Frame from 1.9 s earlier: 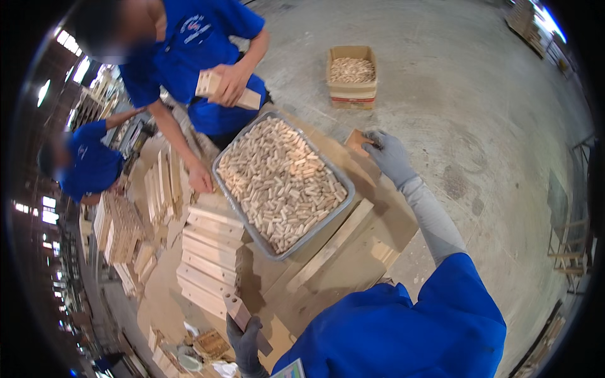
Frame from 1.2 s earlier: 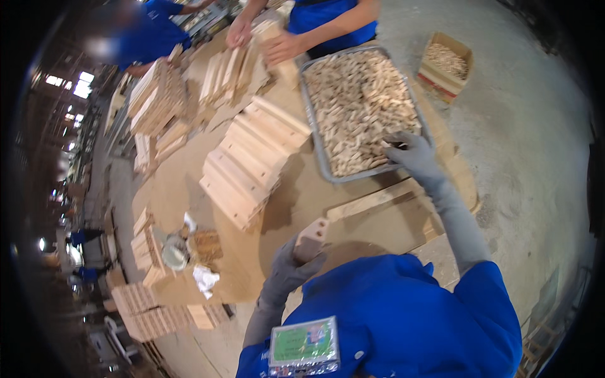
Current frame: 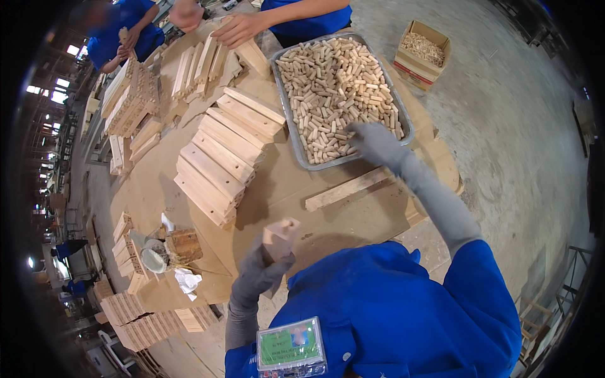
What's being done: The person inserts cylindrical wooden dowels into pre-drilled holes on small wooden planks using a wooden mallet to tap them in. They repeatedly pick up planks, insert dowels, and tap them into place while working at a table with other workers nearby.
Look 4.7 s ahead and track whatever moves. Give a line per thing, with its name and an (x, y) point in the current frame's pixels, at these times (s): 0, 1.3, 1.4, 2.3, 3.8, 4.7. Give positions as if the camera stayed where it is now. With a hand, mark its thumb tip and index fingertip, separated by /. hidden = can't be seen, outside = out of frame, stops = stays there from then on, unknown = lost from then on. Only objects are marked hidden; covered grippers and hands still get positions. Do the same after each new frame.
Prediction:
drilled wooden plank: (278, 246) (290, 257) (291, 257) (270, 248) (210, 200) (198, 208)
wooden dowel: (285, 225) (297, 247) (298, 247) (270, 229) hidden hidden
wooden dowel: hidden (307, 249) (306, 251) (283, 229) hidden hidden
left hand: (292, 260)/(284, 232) (310, 278)/(299, 244) (312, 280)/(299, 247) (282, 254)/(275, 235) (186, 184)/(192, 185) (174, 194)/(185, 193)
right hand: (345, 142)/(347, 129) (318, 249)/(311, 243) (319, 252)/(310, 240) (387, 214)/(394, 199) (320, 148)/(324, 145) (276, 232)/(273, 217)

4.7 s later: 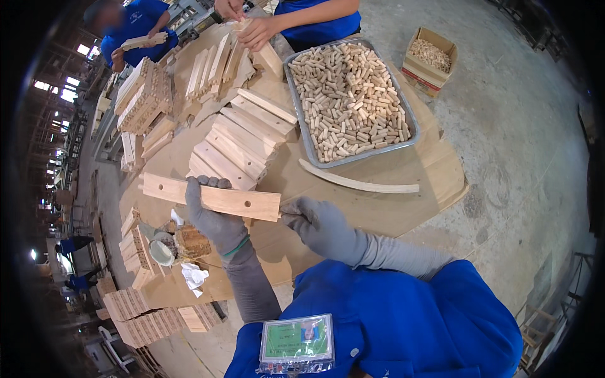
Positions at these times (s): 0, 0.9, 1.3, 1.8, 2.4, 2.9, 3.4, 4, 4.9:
curved wooden mallet stick: (357, 184) (357, 184) (357, 184) (349, 182) (288, 174) (303, 173) (304, 183) (302, 175) (277, 230)
drilled wooden plank: (212, 198) (221, 190) (208, 200) (206, 187) (219, 175) (225, 157) (197, 81) stops
drilled wooden plank: hidden hidden hidden hidden hidden hidden hidden (227, 180) (210, 199)
wooden dowel: (282, 215) (269, 207) (285, 214) (264, 191) (263, 168) (267, 163) hidden hidden hidden
wooden dowel: hidden (281, 191) (277, 200) (259, 179) (258, 157) (268, 154) hidden hidden hidden
left hand: (189, 182)/(200, 183) (188, 176)/(197, 176) (177, 188)/(185, 184) (176, 184)/(186, 182) (194, 174)/(203, 170) (206, 152)/(211, 147) (177, 92)/(173, 89) (234, 169)/(201, 172) (212, 191)/(207, 180)
right hand: (287, 222)/(284, 208) (290, 192)/(286, 179) (287, 203)/(284, 193) (379, 200)/(385, 180) (351, 205)/(343, 191) (353, 210)/(342, 188) (367, 222)/(354, 200) (374, 206)/(367, 184) (336, 132)/(332, 126)

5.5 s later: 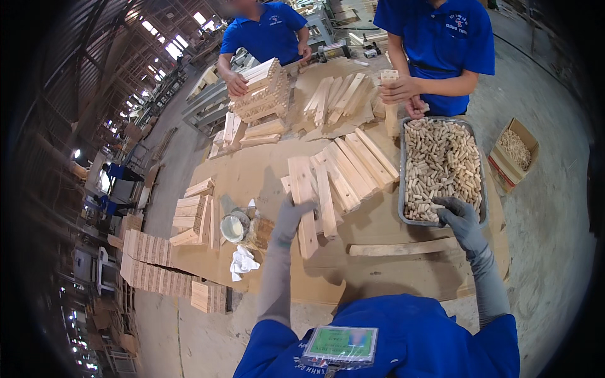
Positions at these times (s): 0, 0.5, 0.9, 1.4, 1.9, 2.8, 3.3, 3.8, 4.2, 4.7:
curved wooden mallet stick: (405, 249) (405, 249) (405, 249) (405, 249) (405, 249) (402, 246) (416, 241) (426, 255) stops
drilled wooden plank: (303, 206) (353, 271) (358, 284) (343, 255) (358, 272) (350, 259) (347, 259) (293, 211) (323, 203) (326, 207)
wooden dowel: (437, 207) (384, 263) (369, 249) (356, 238) (370, 261) (360, 242) (359, 247) hidden hidden hidden
wooden dowel: hidden hidden hidden hidden (393, 257) (370, 241) (367, 248) hidden hidden hidden
left hand: (316, 204)/(313, 194) (358, 292)/(348, 272) (359, 300)/(346, 283) (351, 275)/(342, 256) (361, 298)/(362, 275) (356, 279)/(353, 255) (349, 276)/(348, 256) (276, 190)/(292, 180) (306, 181)/(314, 175) (312, 184)/(324, 179)
right hand: (440, 210)/(435, 204) (396, 265)/(394, 254) (394, 283)/(395, 274) (418, 211)/(419, 205) (400, 262)/(393, 251) (430, 269)/(437, 254) (446, 283)/(441, 256) (416, 212)/(416, 207) (415, 209)/(417, 206) (412, 208)/(413, 205)

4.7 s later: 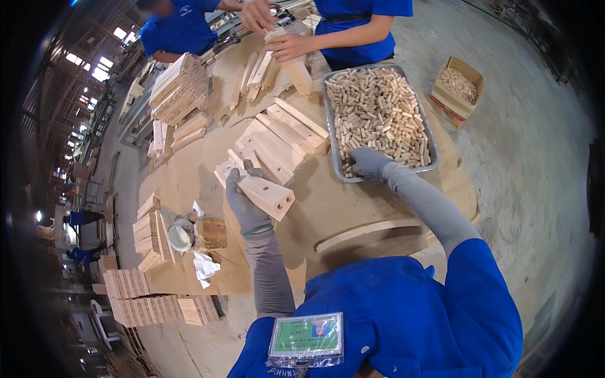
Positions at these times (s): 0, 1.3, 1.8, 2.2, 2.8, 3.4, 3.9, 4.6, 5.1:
curved wooden mallet stick: (369, 229) (369, 229) (369, 229) (369, 229) (356, 234) (308, 196) (337, 213) (347, 212) (343, 221)
drilled wooden plank: (255, 190) (241, 191) (239, 197) (252, 195) (258, 196) (268, 175) (265, 137) (248, 94) (248, 94)
wooden dowel: hidden (301, 207) (282, 204) (294, 216) (297, 206) hidden hidden hidden hidden
left hand: (234, 170)/(246, 162) (227, 176)/(234, 173) (217, 179)/(225, 178) (227, 173)/(236, 172) (238, 177)/(242, 179) (241, 164)/(246, 165) (255, 124)/(257, 124) (212, 86)/(214, 83) (266, 177)/(242, 162)
right hand: (353, 165)/(354, 161) (308, 209)/(306, 208) (341, 164)/(342, 158) (308, 217)/(301, 200) (362, 232)/(362, 205) (346, 229)/(357, 218) (367, 236)/(378, 218) (371, 238)/(382, 220) (368, 203)/(372, 192)

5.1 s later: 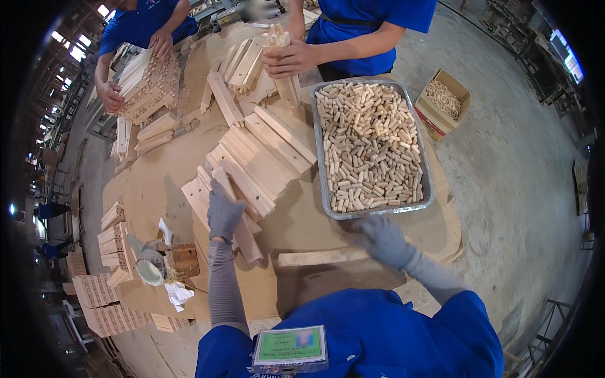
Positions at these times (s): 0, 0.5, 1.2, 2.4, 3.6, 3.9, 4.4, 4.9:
curved wooden mallet stick: (326, 256) (326, 256) (326, 256) (326, 256) (345, 249) (433, 242) (420, 238) (345, 273)
drilled wooden plank: (236, 215) (252, 296) (320, 326) (317, 320) (299, 306) (272, 304) (286, 296) (210, 280)
wooden dowel: hidden hidden (350, 288) (318, 278) (303, 261) (287, 254) (298, 251) hidden
wooden dowel: hidden hidden hidden (353, 283) (311, 266) (298, 257) (309, 255) hidden
left hand: (242, 203)/(214, 182) (268, 278)/(255, 260) (322, 312)/(309, 285) (304, 306)/(290, 287) (296, 288)/(284, 275) (285, 281)/(271, 266) (291, 274)/(280, 257) (164, 211)/(183, 201)
right hand: (355, 239)/(360, 227) (344, 192)/(345, 184) (352, 301)/(342, 286) (360, 287)/(347, 270) (371, 259)/(374, 235) (436, 272)/(426, 255) (411, 285)/(401, 263) (364, 221)/(364, 208)

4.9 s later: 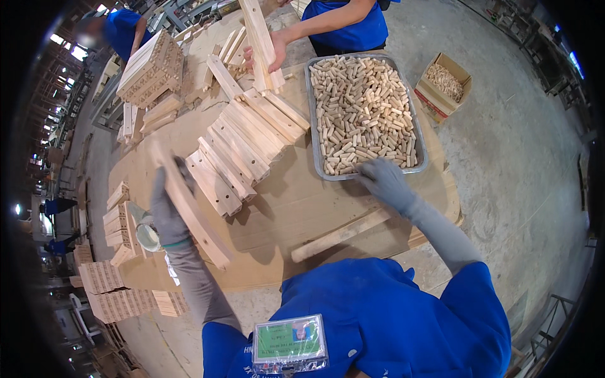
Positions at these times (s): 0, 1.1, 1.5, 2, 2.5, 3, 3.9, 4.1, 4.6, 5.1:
curved wooden mallet stick: (342, 234) (342, 234) (342, 234) (342, 234) (342, 234) (337, 239) (300, 178) (309, 185) (320, 213) (316, 216)
drilled wooden plank: (189, 208) (228, 195) (223, 190) (225, 189) (214, 194) (209, 188) (225, 160) (225, 131) (214, 60) (213, 52)
wooden dowel: hidden (291, 217) (279, 208) (276, 209) (293, 213) (268, 191) hidden hidden hidden hidden
wooden dowel: hidden hidden hidden (304, 177) (292, 201) (267, 181) hidden hidden hidden hidden
left hand: (162, 170)/(180, 162) (208, 179)/(223, 178) (203, 178)/(215, 179) (204, 175)/(215, 175) (199, 179)/(210, 180) (193, 176)/(202, 176) (212, 145)/(218, 145) (220, 124)/(223, 117) (205, 67)/(199, 64) (233, 169)/(209, 165)
right hand: (356, 184)/(357, 172) (307, 222)/(302, 210) (309, 201)/(307, 193) (310, 179)/(315, 176) (295, 200)/(297, 198) (363, 234)/(359, 211) (312, 222)/(322, 201) (336, 232)/(342, 208) (345, 243)/(354, 222) (352, 210)/(354, 195)

